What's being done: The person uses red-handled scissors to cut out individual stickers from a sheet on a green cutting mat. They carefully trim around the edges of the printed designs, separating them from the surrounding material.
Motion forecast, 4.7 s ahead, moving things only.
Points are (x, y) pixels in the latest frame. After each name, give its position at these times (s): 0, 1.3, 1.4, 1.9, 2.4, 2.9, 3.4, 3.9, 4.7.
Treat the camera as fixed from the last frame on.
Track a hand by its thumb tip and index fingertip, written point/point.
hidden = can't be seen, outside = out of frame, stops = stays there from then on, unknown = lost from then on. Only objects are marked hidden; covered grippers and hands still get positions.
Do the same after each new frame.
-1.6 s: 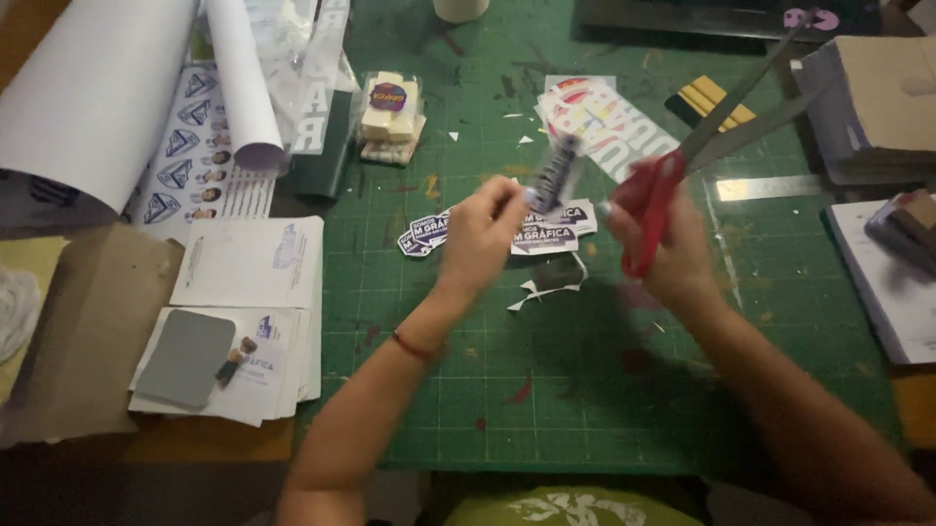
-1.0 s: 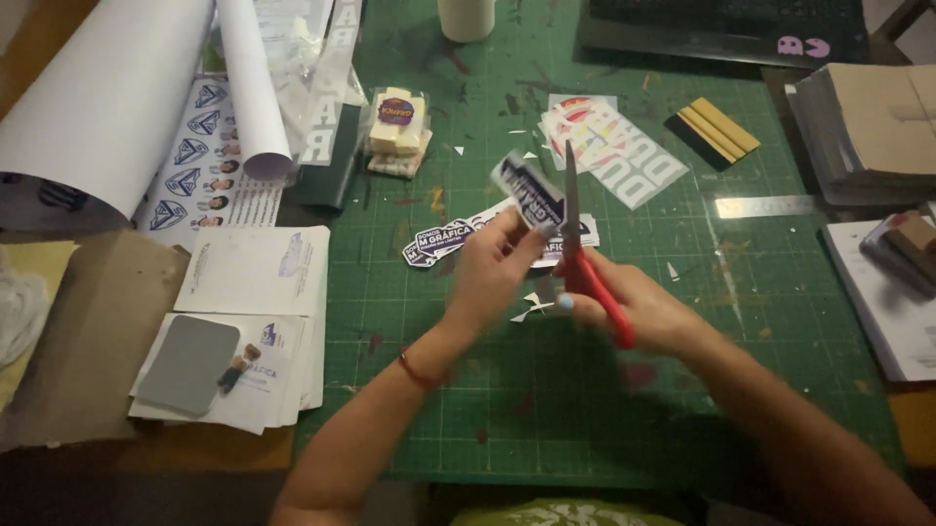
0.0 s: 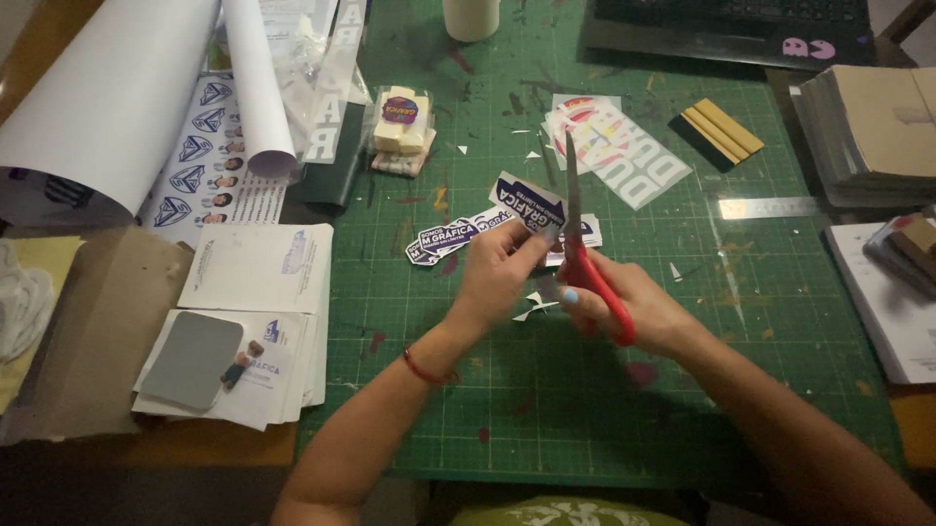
navy M Gráfica sticker: (528, 205) (528, 183) (528, 183) (529, 180) (557, 200) (552, 199) (555, 201) (565, 208) (563, 215)
left hand: (554, 236)/(560, 251) (534, 218)/(542, 237) (537, 216)/(543, 238) (514, 204)/(527, 217) (538, 219)/(549, 231) (544, 225)/(555, 239) (550, 230)/(560, 241) (562, 236)/(573, 249) (554, 238)/(555, 253)

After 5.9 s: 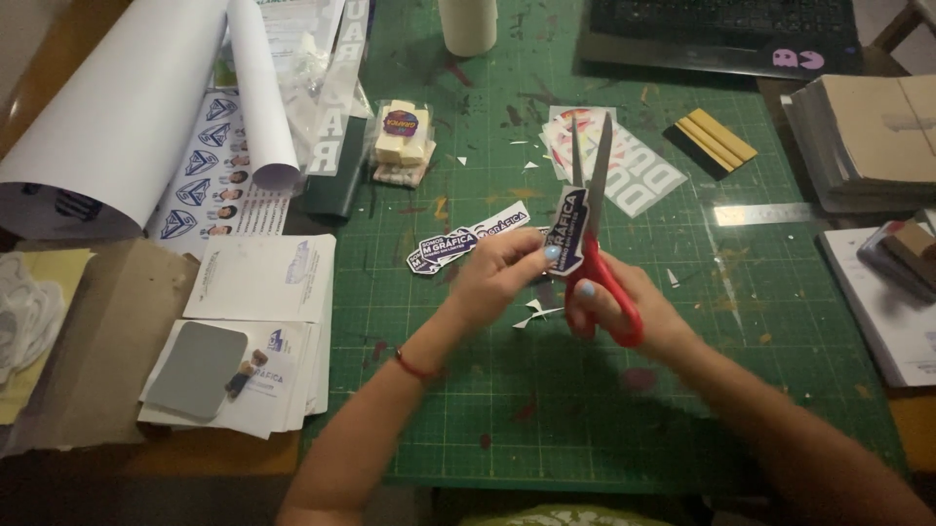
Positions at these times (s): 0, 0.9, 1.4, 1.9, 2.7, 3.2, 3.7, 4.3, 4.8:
red-handled scissors: (589, 245) (600, 247) (579, 258) (580, 257) (575, 272) (573, 267) stops
navy M Gráfica sticker: (567, 231) (531, 227) (524, 239) (527, 237) (510, 220) (506, 213) (509, 211) (543, 233) (544, 231)
left hand: (557, 256)/(556, 275) (513, 239)/(537, 214) (497, 245)/(530, 230) (502, 247)/(531, 228) (501, 207)/(477, 181) (488, 199)/(477, 188) (503, 210)/(512, 219) (546, 227)/(547, 248) (542, 228)/(545, 247)
right hand: (570, 286)/(562, 299) (582, 301)/(586, 279) (574, 315)/(578, 300) (571, 314)/(578, 304) (581, 325)/(585, 315) (581, 323)/(583, 312) (582, 321)/(582, 309) (568, 324)/(565, 307) (567, 318)/(567, 310)

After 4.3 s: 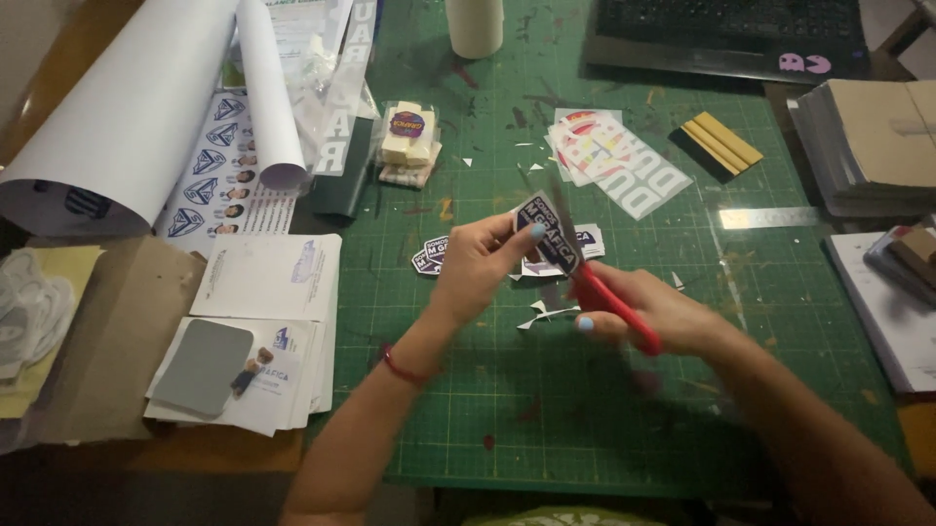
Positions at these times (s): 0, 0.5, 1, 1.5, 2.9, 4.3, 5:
navy M Gráfica sticker: (548, 234) (550, 232) (559, 241) (554, 241) (540, 269) (449, 217) (443, 243)
left hand: (552, 228)/(552, 249) (548, 229)/(551, 248) (559, 240)/(567, 248) (551, 241)/(559, 249) (538, 268)/(539, 270) (429, 221)/(437, 211) (457, 260)/(438, 232)
right hand: (573, 325)/(569, 308) (572, 319)/(572, 312) (571, 314)/(567, 309) (572, 316)/(570, 307) (583, 324)/(582, 313) (614, 316)/(602, 318) (614, 322)/(607, 322)

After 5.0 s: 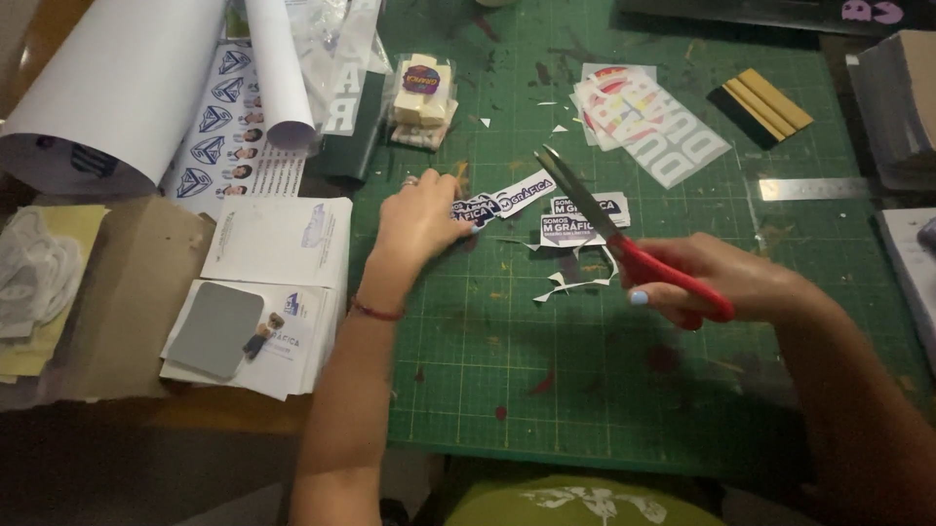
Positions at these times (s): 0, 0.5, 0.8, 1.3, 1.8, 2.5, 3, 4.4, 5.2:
red-handled scissors: (617, 241) (619, 241) (618, 239) (615, 238) (632, 252) (661, 254) (658, 240) (588, 253) (589, 243)
navy M Gráfica sticker: (459, 209) (457, 220) (464, 218) (459, 189) (457, 193) (452, 200) stops
navy M Gráfica sticker: (573, 229) (573, 229) (573, 229) (573, 229) (573, 229) (573, 229) (578, 231) (545, 193) (542, 197)
small bunch of navy contour-cut stickers: (462, 218) (459, 235) (463, 223) (463, 192) (459, 197) (454, 205) stops
left hand: (472, 228)/(453, 197) (448, 233)/(454, 215) (459, 234)/(455, 228) (447, 196)/(458, 174) (494, 210)/(481, 161) (598, 317)/(606, 273) (553, 233)/(560, 220) (561, 229)/(564, 247) (568, 224)/(570, 258)
right hand: (640, 298)/(631, 297) (642, 296)/(631, 298) (637, 296)/(634, 300) (636, 294)/(628, 297) (669, 304)/(644, 304) (716, 310)/(653, 310) (699, 302)/(657, 299) (580, 304)/(571, 303) (577, 296)/(575, 299)

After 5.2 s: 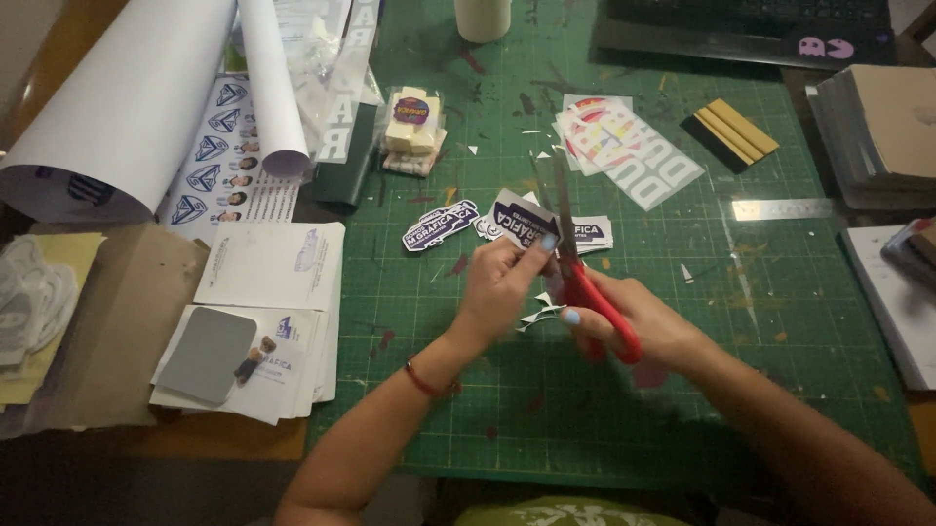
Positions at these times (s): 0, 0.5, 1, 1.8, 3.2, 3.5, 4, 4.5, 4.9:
navy M Gráfica sticker: (525, 221) (531, 219) (532, 215) (554, 214) (565, 229) (560, 228) (533, 229) (550, 239) (550, 241)
left hand: (550, 246)/(553, 278) (552, 254)/(557, 278) (545, 256)/(544, 262) (533, 244)/(538, 261) (566, 252)/(570, 278) (563, 252)/(566, 279) (530, 233)/(539, 251) (547, 251)/(554, 260) (549, 248)/(560, 260)
right hand: (560, 315)/(560, 317) (572, 315)/(569, 315) (582, 323)/(588, 321) (580, 330)/(577, 321) (568, 296)/(564, 298) (575, 297)/(570, 298) (573, 311)/(571, 302) stops

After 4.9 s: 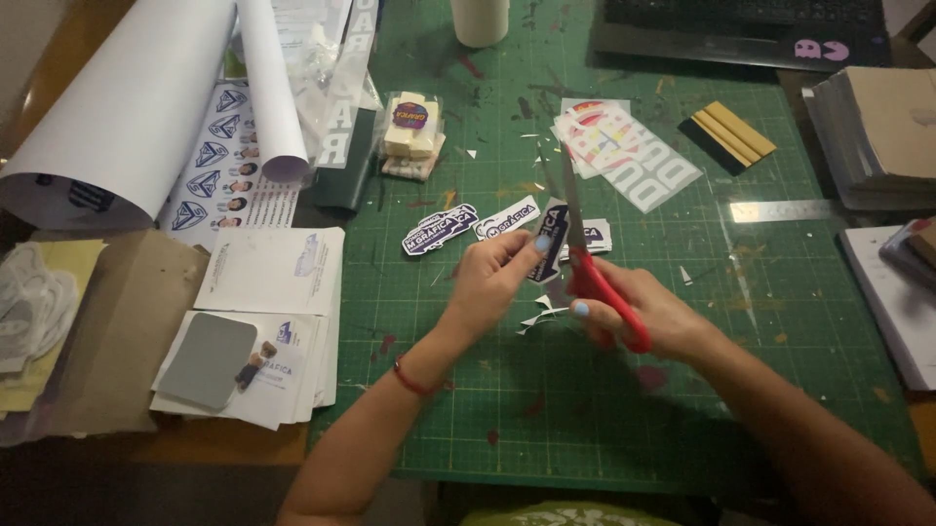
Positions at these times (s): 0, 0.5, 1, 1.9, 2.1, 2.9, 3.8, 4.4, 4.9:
red-handled scissors: (579, 254) (584, 259) (582, 256) (575, 267) (575, 267) (578, 262) (574, 274) stops
navy M Gráfica sticker: (548, 243) (564, 250) (520, 240) (523, 241) (522, 239) (516, 226) (509, 218) (534, 240) (545, 242)
left hand: (548, 249)/(559, 261) (566, 259)/(570, 279) (529, 247)/(539, 214) (522, 240)/(535, 225) (520, 240)/(535, 223) (512, 241)/(492, 204) (497, 215)/(494, 229) (531, 237)/(520, 256) (541, 241)/(532, 262)
right hand: (572, 307)/(567, 305) (564, 306)/(564, 310) (573, 314)/(576, 305) (569, 326)/(571, 319) (570, 325)/(572, 316) (578, 322)/(583, 312) (581, 331)/(581, 319) (574, 332)/(573, 317) (572, 330)/(566, 316)

